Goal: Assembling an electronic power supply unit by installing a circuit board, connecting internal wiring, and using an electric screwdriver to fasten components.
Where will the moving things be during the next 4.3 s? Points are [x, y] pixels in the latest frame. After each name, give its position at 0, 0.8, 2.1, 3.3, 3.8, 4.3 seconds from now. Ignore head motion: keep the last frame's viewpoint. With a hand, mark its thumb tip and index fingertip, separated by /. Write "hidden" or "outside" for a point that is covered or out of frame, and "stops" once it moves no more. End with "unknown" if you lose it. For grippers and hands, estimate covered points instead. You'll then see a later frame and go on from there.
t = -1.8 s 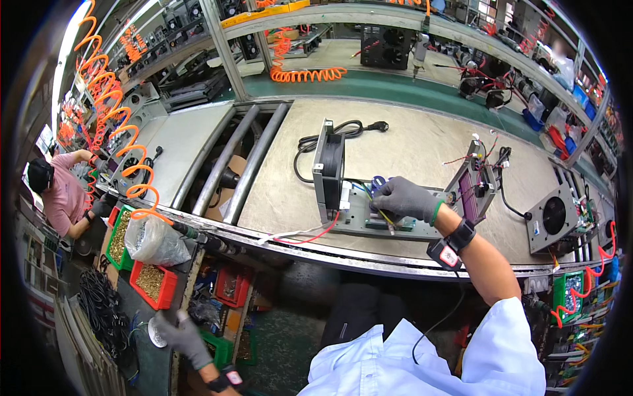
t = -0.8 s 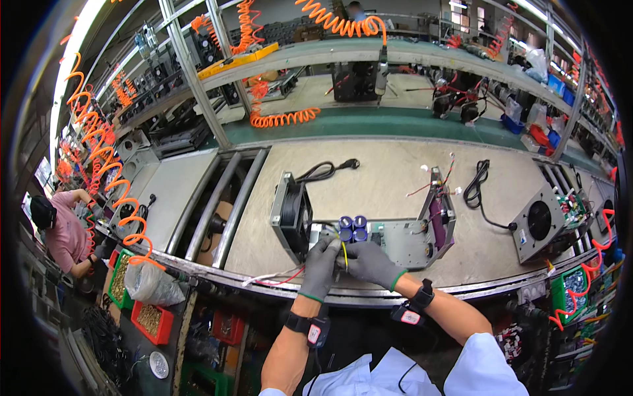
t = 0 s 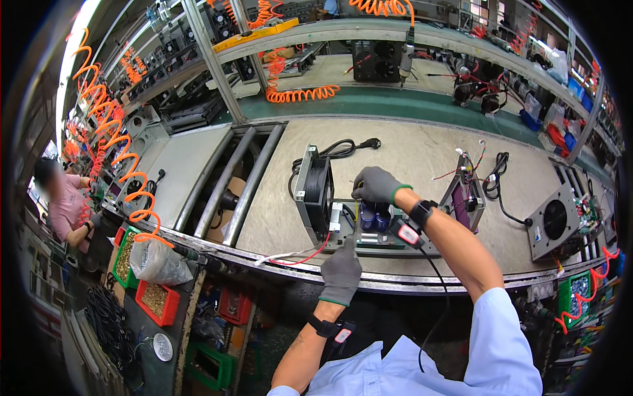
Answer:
yellow ground wire: [358, 210] [363, 192] [363, 192] [363, 192] [356, 204] [366, 197]
left hand: [350, 250]/[349, 236] [350, 255]/[354, 258] [357, 245]/[364, 230] [359, 244]/[362, 230] [361, 246]/[358, 231] [368, 249]/[357, 226]
right hand: [356, 195]/[358, 190] [386, 188]/[388, 184] [385, 240]/[381, 234] [383, 243]/[382, 236] [352, 189]/[353, 186] [369, 190]/[376, 187]

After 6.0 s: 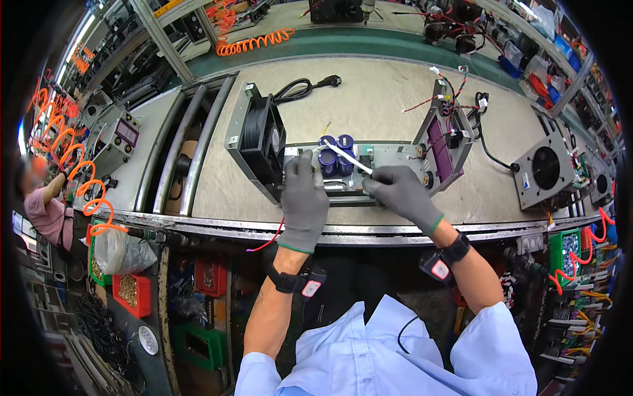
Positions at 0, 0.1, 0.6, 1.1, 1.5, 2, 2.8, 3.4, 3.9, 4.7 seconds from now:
red wire: [271, 240] [271, 240] [271, 240] [286, 206] [312, 218] [330, 203] [345, 162] [330, 162] stops
white sleeved wire: [338, 151] [336, 148] [330, 144] [326, 144] [327, 153] [334, 165] stops
left hand: [317, 171]/[309, 155] [317, 171]/[309, 149] [319, 177]/[316, 158] [279, 220]/[276, 209] [321, 228]/[322, 227] [337, 208]/[330, 201] [331, 183]/[316, 157] [330, 212]/[325, 194] stops
right hand: [367, 188]/[372, 194] [358, 175]/[363, 183] [351, 174]/[358, 183] [355, 177]/[370, 177] [349, 175]/[371, 170] [366, 235]/[369, 232] [374, 164]/[373, 160] [372, 170]/[378, 167] [377, 161]/[381, 159] [378, 165]/[382, 164]

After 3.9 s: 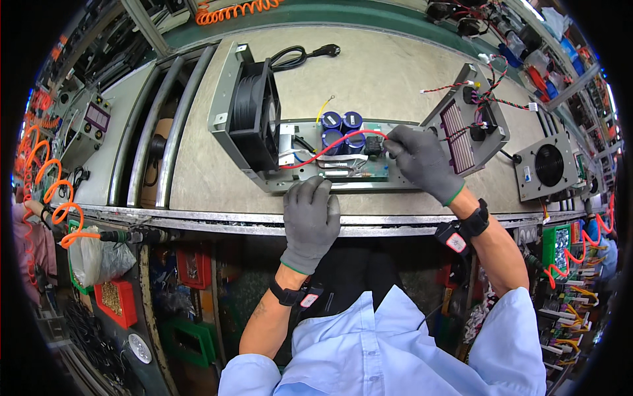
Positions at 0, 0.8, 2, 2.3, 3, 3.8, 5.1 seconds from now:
black sleeved cable with white connectors: hidden hidden hidden hidden [551, 320] [525, 222] [427, 59]
left hand: [331, 200]/[329, 182] [329, 200]/[327, 184] [314, 181]/[301, 154] [314, 176]/[300, 146] [324, 191]/[315, 159] [341, 212]/[333, 183] [341, 202]/[340, 190]
right hand: [386, 144]/[390, 142] [386, 148]/[390, 147] [477, 295]/[475, 295] [482, 288]/[475, 295] [553, 310]/[556, 311] [544, 140]/[524, 98] [371, 118]/[375, 116]

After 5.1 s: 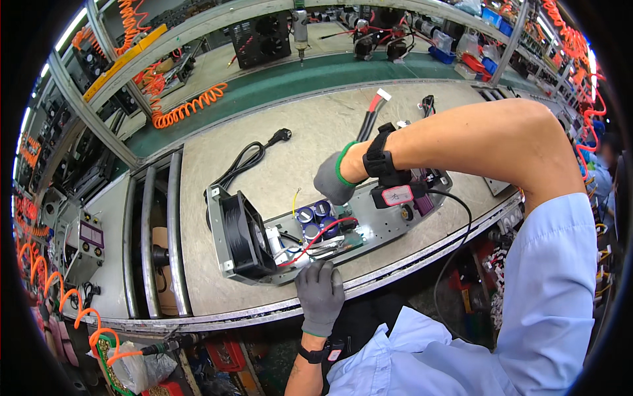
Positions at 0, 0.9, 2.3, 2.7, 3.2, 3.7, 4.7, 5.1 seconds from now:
green circuit board assembly: [594, 278] [594, 278] [594, 278] [594, 278] [594, 278] hidden [439, 268] [412, 235]
black sleeved cable with white connectors: [366, 127] [386, 148] [367, 186] [367, 186] [367, 186] [367, 186] hidden hidden
left hand: [335, 272]/[331, 264] [335, 275]/[332, 267] [349, 257]/[351, 245] [328, 193]/[317, 181] [324, 202]/[313, 183] [408, 270]/[412, 253] [465, 342]/[431, 289] [446, 333]/[499, 376]
right hand: [336, 196]/[339, 189] [337, 209]/[344, 205] [461, 190]/[464, 182] [545, 273]/[544, 271] [587, 272]/[583, 271] [596, 295]/[588, 297] [516, 372]/[511, 349] [499, 337]/[480, 303]

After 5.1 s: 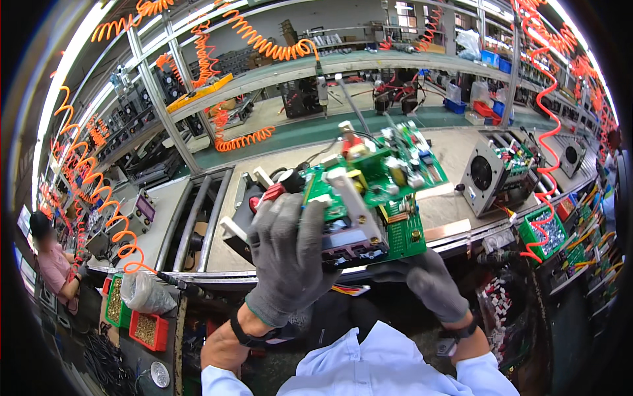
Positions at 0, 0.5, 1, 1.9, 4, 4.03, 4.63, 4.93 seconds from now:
green circuit board assembly: [346, 203] [337, 196] [325, 187] [300, 222] [197, 189] [197, 189] [262, 143] [282, 143]
left hand: [337, 242]/[306, 197] [331, 279]/[250, 184] [246, 283]/[309, 244] [229, 256]/[258, 229] [244, 230]/[194, 220] [245, 229]/[194, 221] [210, 207]/[239, 178] [228, 194]/[258, 176]
right hand: [402, 277]/[388, 248] [404, 233]/[378, 229] [388, 224]/[368, 221] [332, 261]/[329, 242] [386, 173]/[368, 140] [383, 178]/[366, 144] [357, 143]/[355, 148] [382, 141]/[370, 152]

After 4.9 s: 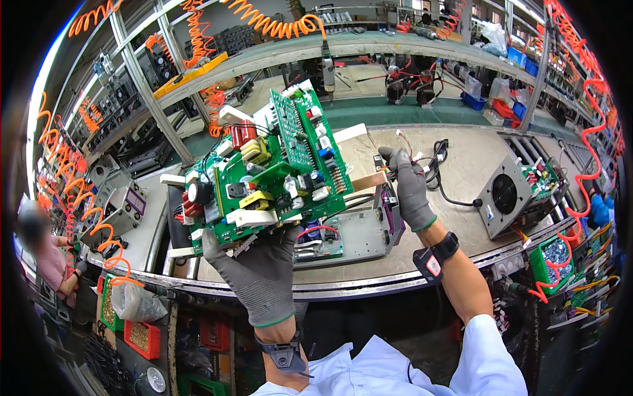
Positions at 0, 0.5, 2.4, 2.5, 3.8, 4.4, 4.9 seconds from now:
grey metal power supply chassis with fan: [331, 236] [331, 236] [334, 245] [336, 244] [327, 247] [303, 243] [286, 232]
green circuit board assembly: [265, 173] [300, 176] [331, 201] [330, 201] [312, 212] [349, 209] [349, 209]
beige work pallet: [351, 163] [351, 163] [351, 163] [351, 163] [314, 264] [336, 182] [354, 193]
left hand: [199, 236]/[240, 200] [224, 219]/[258, 198] [302, 217]/[302, 216] [302, 216]/[303, 215] [291, 261]/[289, 265] [282, 264]/[278, 270] [262, 259]/[256, 258]
right hand: [400, 151]/[383, 162] [405, 152]/[394, 170] [408, 153]/[391, 154] [407, 152]/[392, 154] [314, 223]/[304, 179] [291, 251]/[286, 219] [521, 319]/[522, 319]

